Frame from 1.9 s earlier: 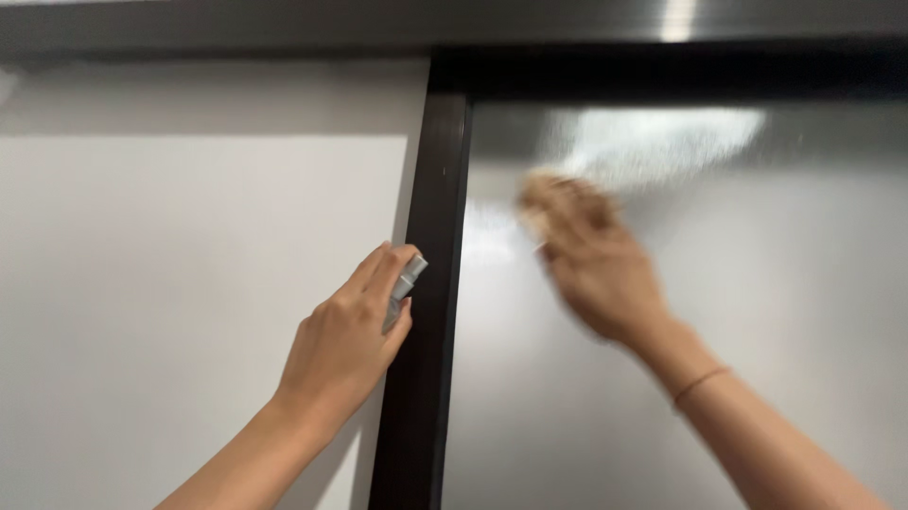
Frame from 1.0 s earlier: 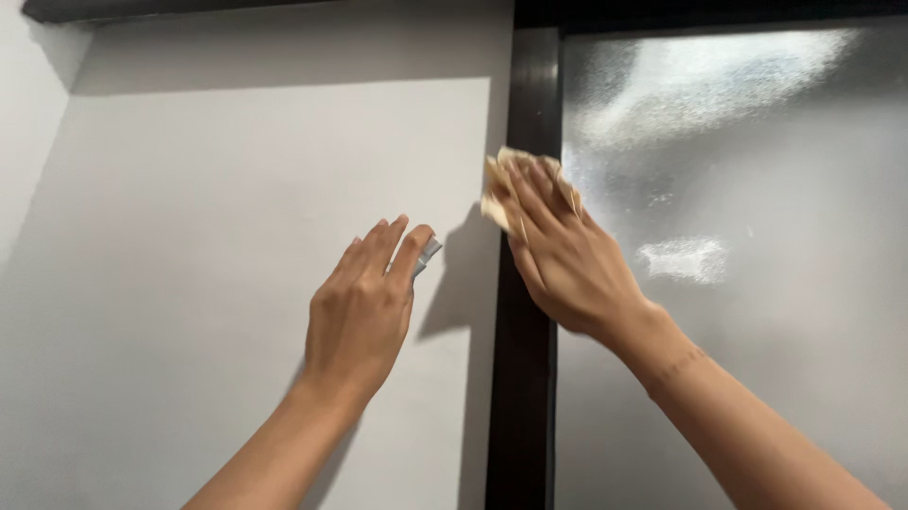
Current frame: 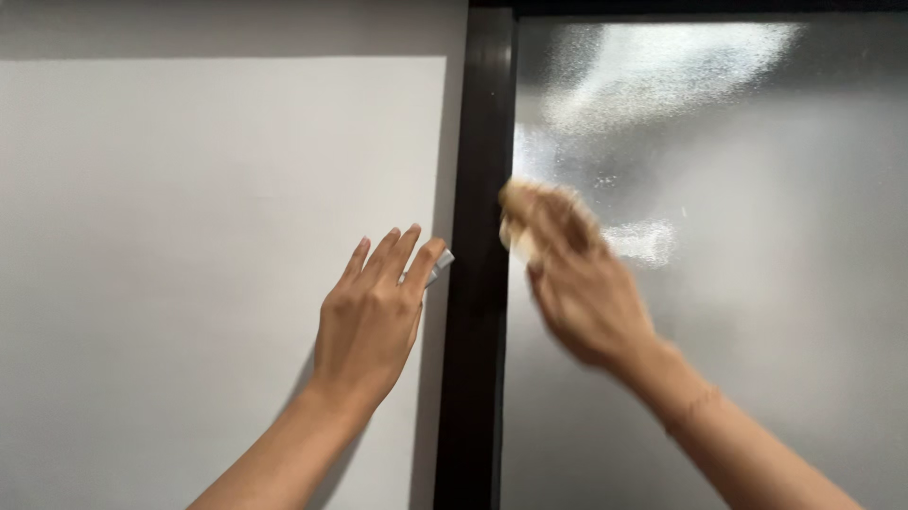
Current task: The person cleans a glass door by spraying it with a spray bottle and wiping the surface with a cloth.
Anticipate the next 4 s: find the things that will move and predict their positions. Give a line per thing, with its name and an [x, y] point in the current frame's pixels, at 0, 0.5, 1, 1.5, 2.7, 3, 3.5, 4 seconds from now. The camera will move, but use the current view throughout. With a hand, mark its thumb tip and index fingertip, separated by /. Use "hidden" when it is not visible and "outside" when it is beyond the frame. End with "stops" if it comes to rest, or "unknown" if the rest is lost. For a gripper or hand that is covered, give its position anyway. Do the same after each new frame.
beige cloth: [543, 218] [590, 228] [636, 258] [700, 269] [870, 404] outside outside outside
small clear spray bottle: [437, 268] [438, 280] [478, 320] [508, 344] [683, 354] [730, 364] [759, 389] [784, 360]
left hand: [412, 279]/[434, 244] [411, 302]/[452, 238] [466, 333]/[489, 283] [488, 357]/[516, 317] [664, 369]/[702, 316] [709, 380]/[748, 323] [732, 412]/[779, 353] [763, 382]/[811, 317]
right hand: [528, 263]/[515, 212] [594, 275]/[567, 232] [628, 306]/[615, 248] [679, 323]/[667, 265] [875, 466]/[823, 393] outside outside outside

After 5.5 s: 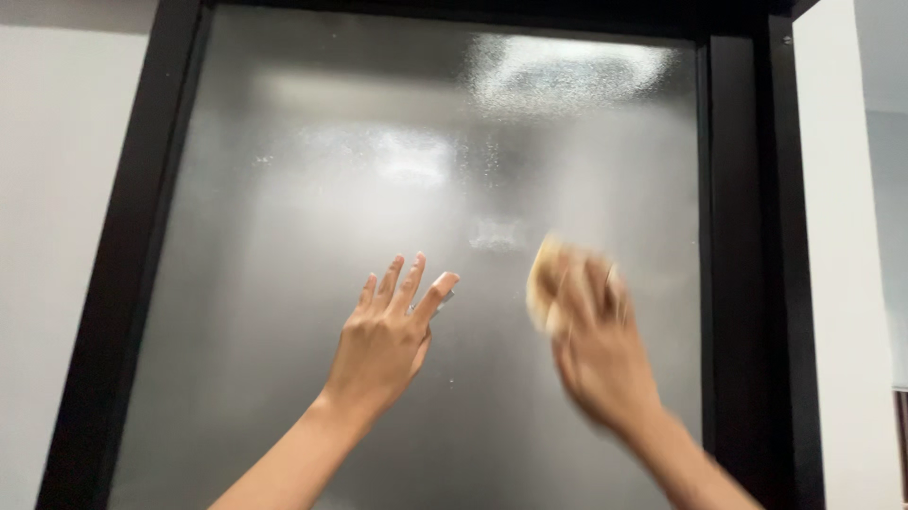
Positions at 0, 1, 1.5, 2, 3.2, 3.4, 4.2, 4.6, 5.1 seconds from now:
beige cloth: [573, 283] [357, 210] [298, 226] [273, 238] [127, 193] [104, 155] [183, 256] [189, 306] [247, 269]
small clear spray bottle: [440, 302] [154, 224] [95, 212] [84, 215] outside outside outside [50, 282] [118, 290]
left hand: [424, 320]/[449, 271] [143, 242]/[163, 190] [85, 234]/[98, 176] [65, 242]/[86, 187] outside outside outside [10, 300]/[41, 244] [92, 304]/[116, 252]
right hand: [561, 325]/[571, 264] [351, 239]/[363, 201] [283, 268]/[287, 208] [252, 282]/[266, 221] [119, 229]/[104, 174] [85, 196]/[67, 139] [178, 291]/[167, 268] [179, 338]/[157, 296] [237, 299]/[210, 258]

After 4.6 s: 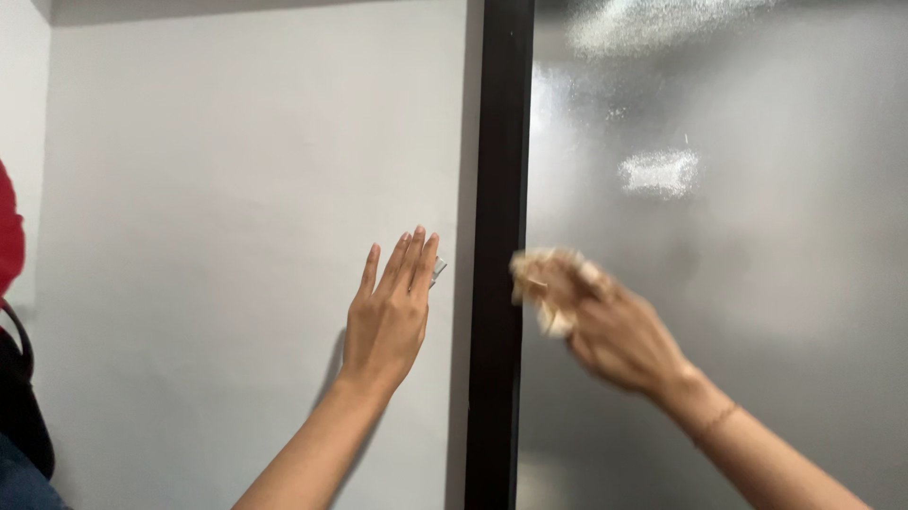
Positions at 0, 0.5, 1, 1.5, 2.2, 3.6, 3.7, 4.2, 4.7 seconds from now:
beige cloth: [556, 288] [623, 250] [754, 226] [899, 210] outside outside outside outside outside
small clear spray bottle: [437, 271] [492, 275] [557, 275] [592, 278] [741, 287] [900, 366] [869, 378] [754, 379] [649, 402]
left hand: [408, 287]/[431, 238] [468, 289]/[491, 241] [535, 290]/[561, 246] [576, 297]/[599, 246] [715, 313]/[752, 253] [866, 387]/[905, 328] [839, 395]/[878, 338] [733, 407]/[765, 342] [636, 412]/[689, 362]
right hand: [556, 319]/[520, 279] [615, 280]/[579, 241] [720, 268]/[700, 220] [826, 254]/[805, 211] [898, 336]/[868, 282] outside outside outside outside/[898, 419]

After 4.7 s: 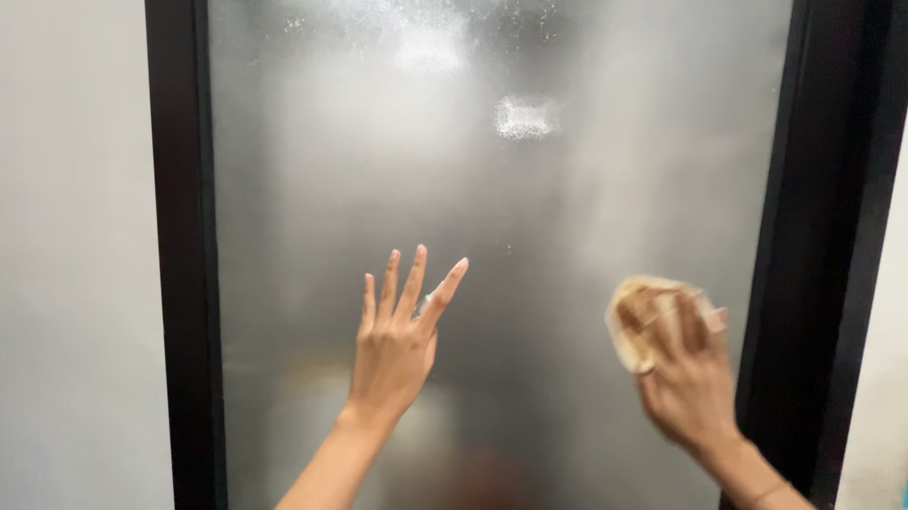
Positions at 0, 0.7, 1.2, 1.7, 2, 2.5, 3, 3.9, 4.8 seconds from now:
beige cloth: [661, 322] [567, 193] [474, 171] [474, 153] [449, 202] [375, 189] [291, 182] [169, 221] [520, 147]
small clear spray bottle: [428, 302] [311, 264] [216, 245] [241, 245] [230, 237] [152, 211] [67, 207] [74, 169] [249, 174]
left hand: [424, 312]/[460, 263] [310, 283]/[337, 233] [233, 256]/[247, 204] [247, 260]/[272, 212] [236, 252]/[258, 205] [167, 223]/[184, 173] [78, 222]/[99, 168] [60, 193]/[70, 138] [254, 177]/[258, 114]
right hand: [637, 351]/[625, 302] [537, 237]/[541, 185] [450, 209]/[457, 158] [453, 190]/[458, 138] [424, 242]/[427, 191] [355, 229]/[345, 184] [281, 221]/[252, 172] [184, 247]/[125, 206] [499, 183]/[508, 140]

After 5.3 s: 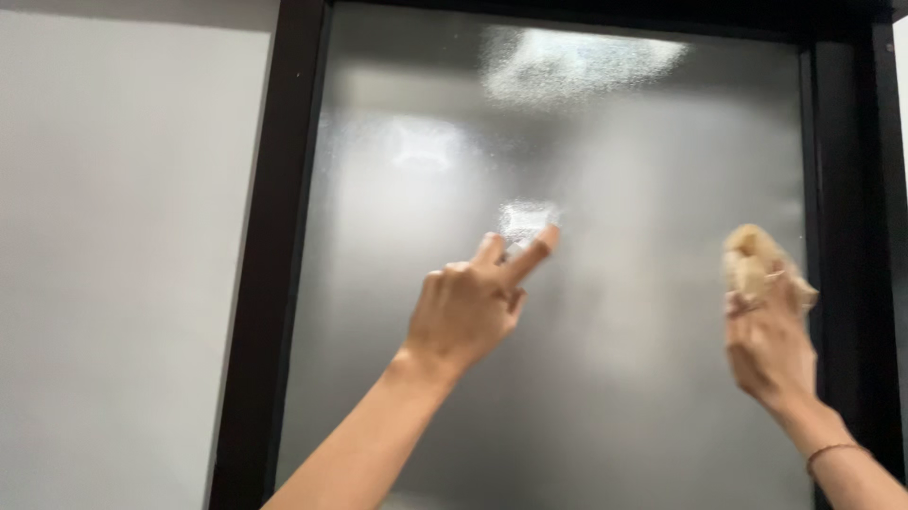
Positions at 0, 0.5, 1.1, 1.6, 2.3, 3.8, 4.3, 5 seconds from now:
beige cloth: [763, 271] [776, 290] [700, 218] [632, 227] [532, 153] [720, 336] [766, 372] [802, 279]
small clear spray bottle: [514, 254] [629, 287] [423, 222] [294, 211] [300, 194] [492, 331] [531, 357] [566, 343]
left hand: [515, 280]/[554, 231] [604, 311]/[662, 276] [416, 226]/[459, 159] [283, 220]/[319, 158] [305, 218]/[337, 160] [478, 348]/[499, 305] [516, 381]/[536, 328] [544, 369]/[571, 298]
right hand: [738, 294]/[774, 265] [752, 321]/[768, 275] [660, 236]/[693, 189] [613, 257]/[597, 221] [511, 189]/[514, 144] [692, 369]/[685, 323] [739, 398]/[750, 345] [760, 315]/[780, 261]

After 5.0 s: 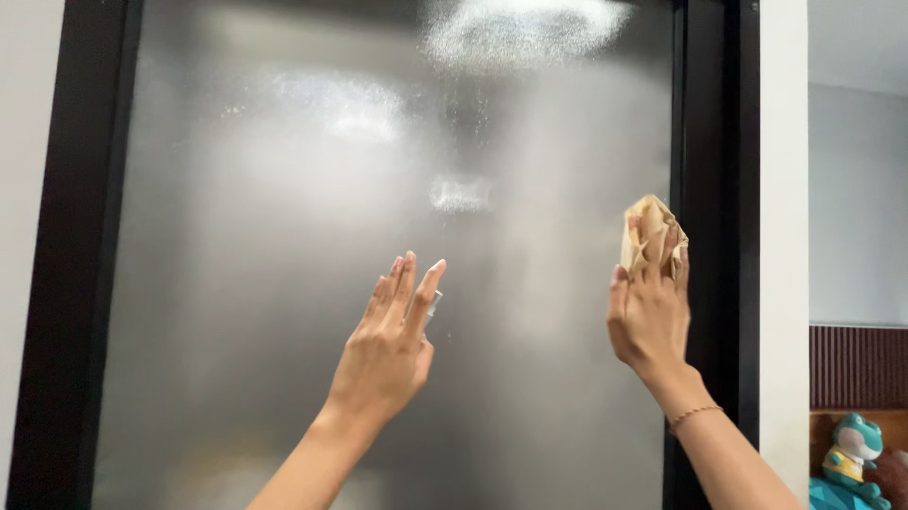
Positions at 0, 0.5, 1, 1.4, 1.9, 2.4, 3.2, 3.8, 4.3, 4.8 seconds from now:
beige cloth: [654, 241] [545, 174] [442, 151] [399, 163] [288, 177] [121, 165] [114, 214] [47, 384] [3, 443] [18, 465]
small clear spray bottle: [431, 307] [342, 275] [275, 243] [140, 217] [17, 226] outside [14, 267] outside outside outside
left hand: [411, 334]/[436, 261] [322, 304]/[345, 235] [261, 271]/[280, 200] [133, 250]/[131, 169] [6, 263]/[17, 169] outside outside/[0, 232] outside outside outside
right hand: [616, 275]/[639, 223] [515, 214]/[526, 158] [418, 189]/[411, 135] [372, 207]/[357, 160] [271, 223]/[243, 171] [108, 215]/[88, 145] [87, 263]/[97, 197] [32, 431]/outside outside outside

